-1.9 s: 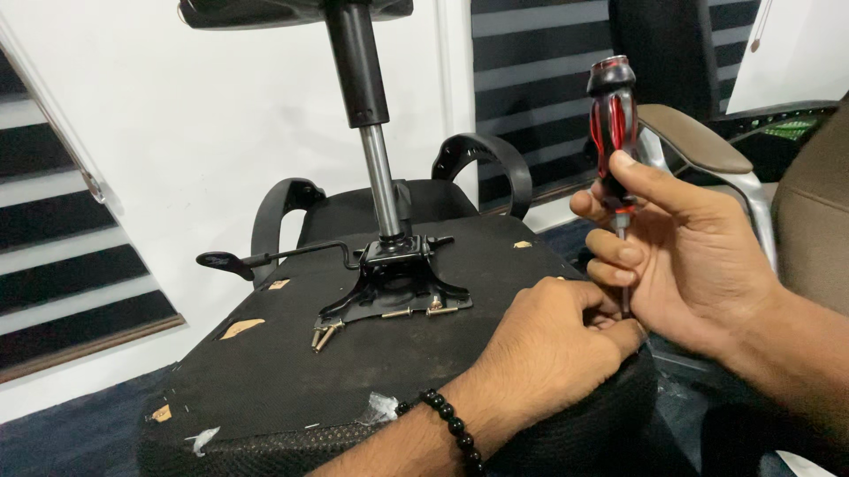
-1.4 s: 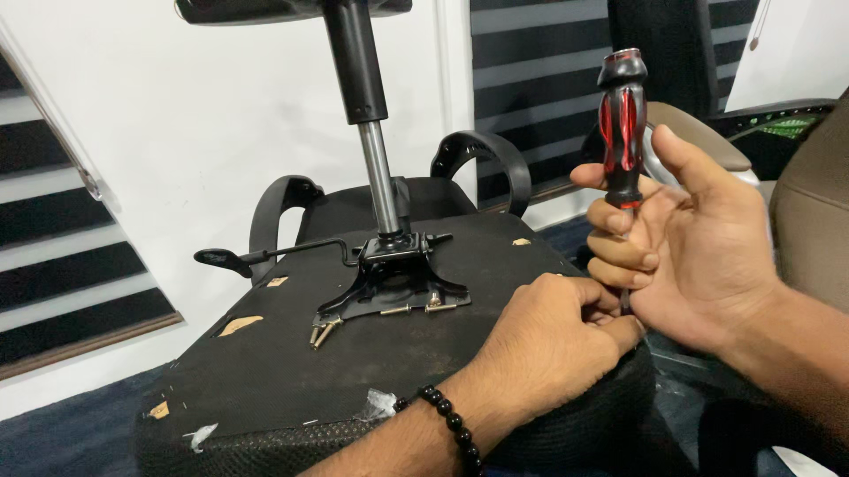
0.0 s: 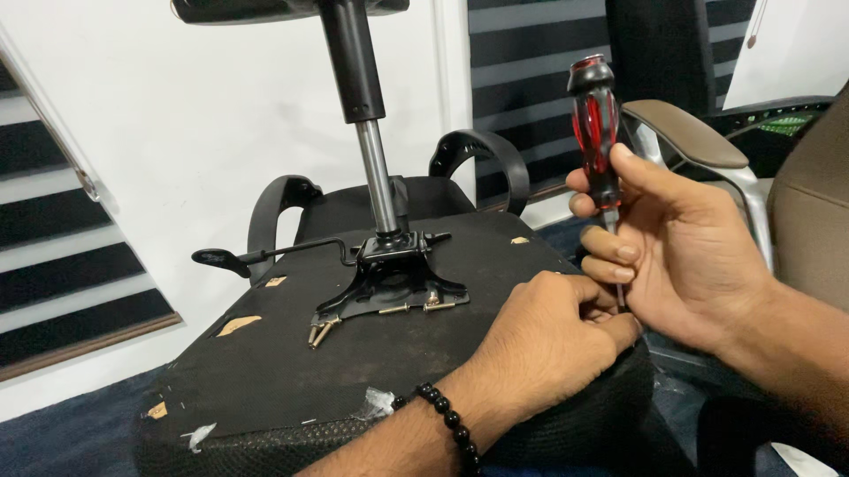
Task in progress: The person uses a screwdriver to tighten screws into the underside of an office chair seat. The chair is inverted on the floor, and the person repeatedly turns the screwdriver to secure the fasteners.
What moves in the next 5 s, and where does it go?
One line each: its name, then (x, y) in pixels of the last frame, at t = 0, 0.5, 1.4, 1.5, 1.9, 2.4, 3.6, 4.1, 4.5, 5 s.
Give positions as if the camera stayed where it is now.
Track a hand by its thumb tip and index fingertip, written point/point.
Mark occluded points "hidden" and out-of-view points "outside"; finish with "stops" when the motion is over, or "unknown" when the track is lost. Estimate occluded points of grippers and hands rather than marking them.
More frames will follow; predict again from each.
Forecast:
red and black screwdriver: (602, 168) (603, 163) (605, 163) (613, 164) (599, 167) (611, 163) (609, 166) (626, 157) (607, 168) (604, 162)
right hand: (622, 146)/(575, 187) (612, 158)/(600, 176) (619, 158)/(591, 186) (641, 143)/(579, 182) (629, 146)/(571, 186) (652, 139)/(583, 185) (634, 139)/(579, 183) (618, 154)/(618, 173) (635, 140)/(586, 187) (611, 154)/(599, 185)

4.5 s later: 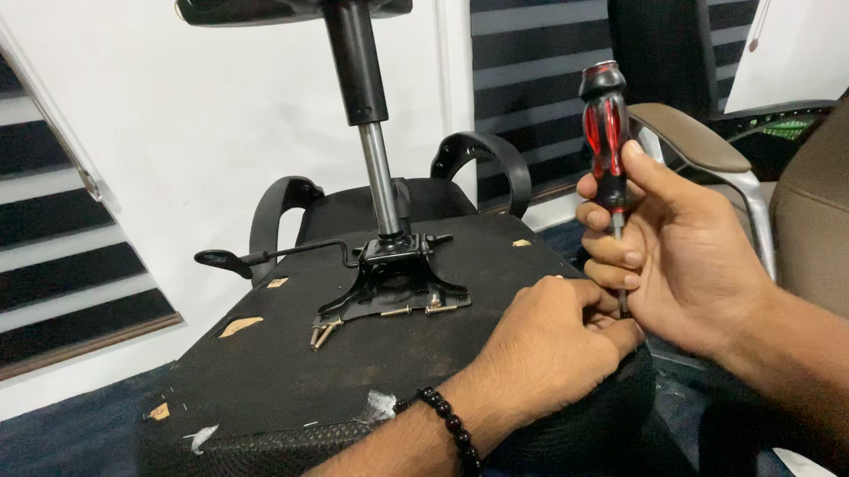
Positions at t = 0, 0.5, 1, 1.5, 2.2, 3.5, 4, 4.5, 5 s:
left hand: (639, 337)/(604, 355) (640, 333)/(609, 347) (634, 335)/(604, 358) (624, 335)/(605, 346) (624, 336)/(607, 347) (641, 341)/(616, 343) (632, 336)/(615, 341) (623, 337)/(607, 343) (632, 338)/(606, 348)
right hand: (637, 145)/(589, 191) (613, 158)/(601, 189) (623, 161)/(587, 192) (641, 144)/(578, 183) (618, 156)/(605, 176) (634, 150)/(598, 191) (622, 160)/(589, 184) (632, 146)/(575, 179) (633, 150)/(569, 185)

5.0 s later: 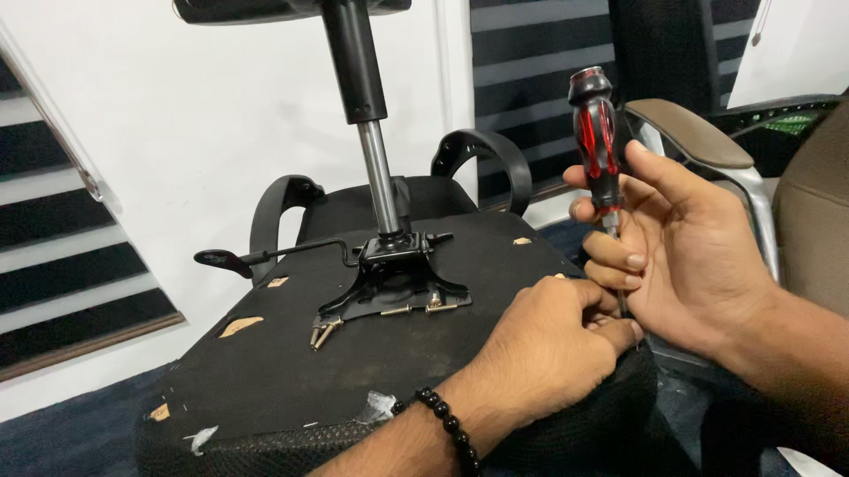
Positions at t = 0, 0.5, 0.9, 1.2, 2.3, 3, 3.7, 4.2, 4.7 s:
right hand: (637, 148)/(572, 184) (625, 164)/(565, 188) (631, 165)/(590, 190) (633, 160)/(583, 189) (631, 160)/(584, 190) (646, 155)/(590, 188) (638, 150)/(614, 191) (638, 153)/(595, 195) (623, 157)/(605, 194)

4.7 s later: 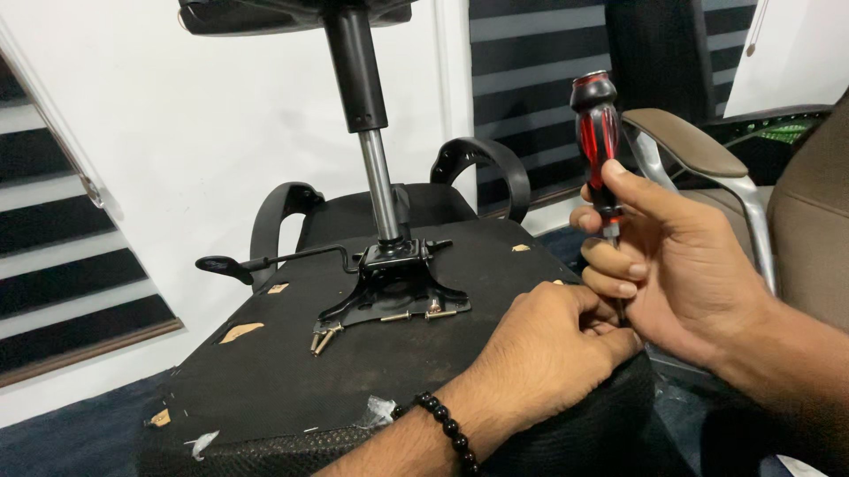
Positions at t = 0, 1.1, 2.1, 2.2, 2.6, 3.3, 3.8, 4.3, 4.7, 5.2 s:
red and black screwdriver: (601, 179) (618, 177) (604, 176) (601, 178) (607, 177) (589, 184) (617, 179) (616, 175) (607, 181) (603, 178)
left hand: (643, 348)/(611, 351) (641, 337)/(605, 335) (633, 346)/(606, 359) (633, 346)/(602, 361) (633, 346)/(608, 356) (632, 349)/(608, 361) (634, 342)/(611, 351) (624, 351)/(617, 349) (636, 348)/(609, 357) (635, 346)/(609, 354)
right hand: (617, 163)/(600, 200) (662, 139)/(582, 186) (632, 149)/(584, 191) (622, 159)/(585, 192) (641, 142)/(581, 178) (604, 158)/(565, 179) (643, 141)/(573, 173) (605, 160)/(617, 180) (647, 146)/(570, 193) (606, 172)/(607, 189)

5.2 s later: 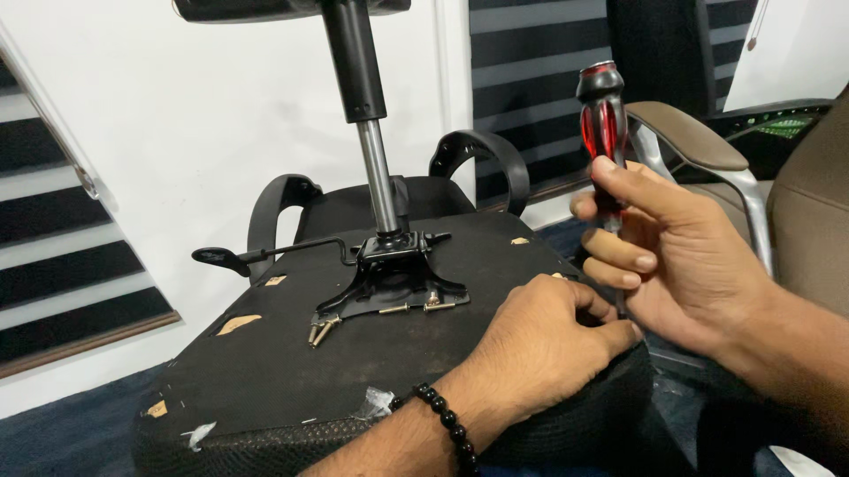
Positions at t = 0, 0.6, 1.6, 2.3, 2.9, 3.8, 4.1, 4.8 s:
red and black screwdriver: (606, 170) (619, 166) (636, 167) (629, 165) (621, 165) (617, 165) (632, 162) (629, 164)
right hand: (609, 164)/(610, 181) (621, 160)/(615, 175) (679, 117)/(594, 162) (669, 123)/(597, 170) (643, 142)/(614, 181) (628, 137)/(606, 175) (633, 131)/(629, 164) (660, 117)/(597, 162)

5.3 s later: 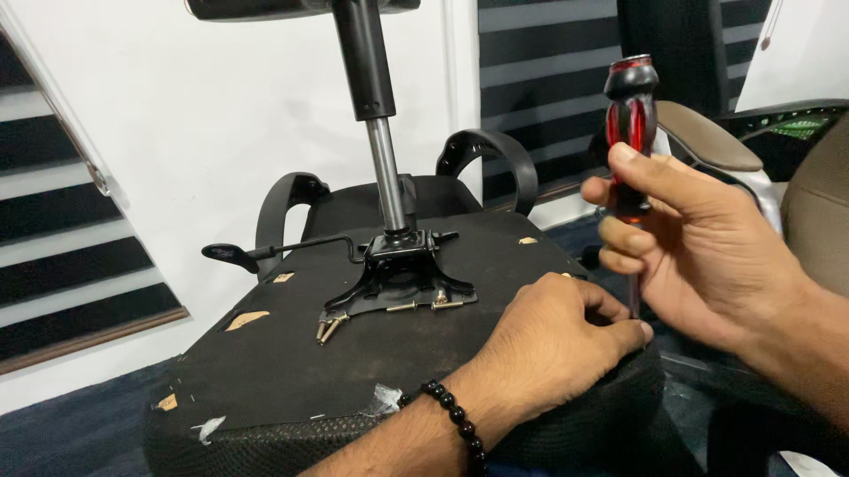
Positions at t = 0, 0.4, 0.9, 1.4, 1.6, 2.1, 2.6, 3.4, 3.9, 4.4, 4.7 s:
red and black screwdriver: (630, 167) (631, 172) (629, 172) (630, 169) (622, 170) (641, 169) (666, 165) (634, 172) (645, 170) (635, 172) (651, 169)
right hand: (632, 155)/(624, 176) (659, 129)/(606, 170) (676, 123)/(591, 172) (667, 120)/(600, 167) (650, 132)/(605, 176) (678, 113)/(609, 162) (713, 105)/(620, 175) (657, 137)/(622, 178) (632, 159)/(631, 174) (667, 124)/(604, 169) (633, 152)/(642, 164)

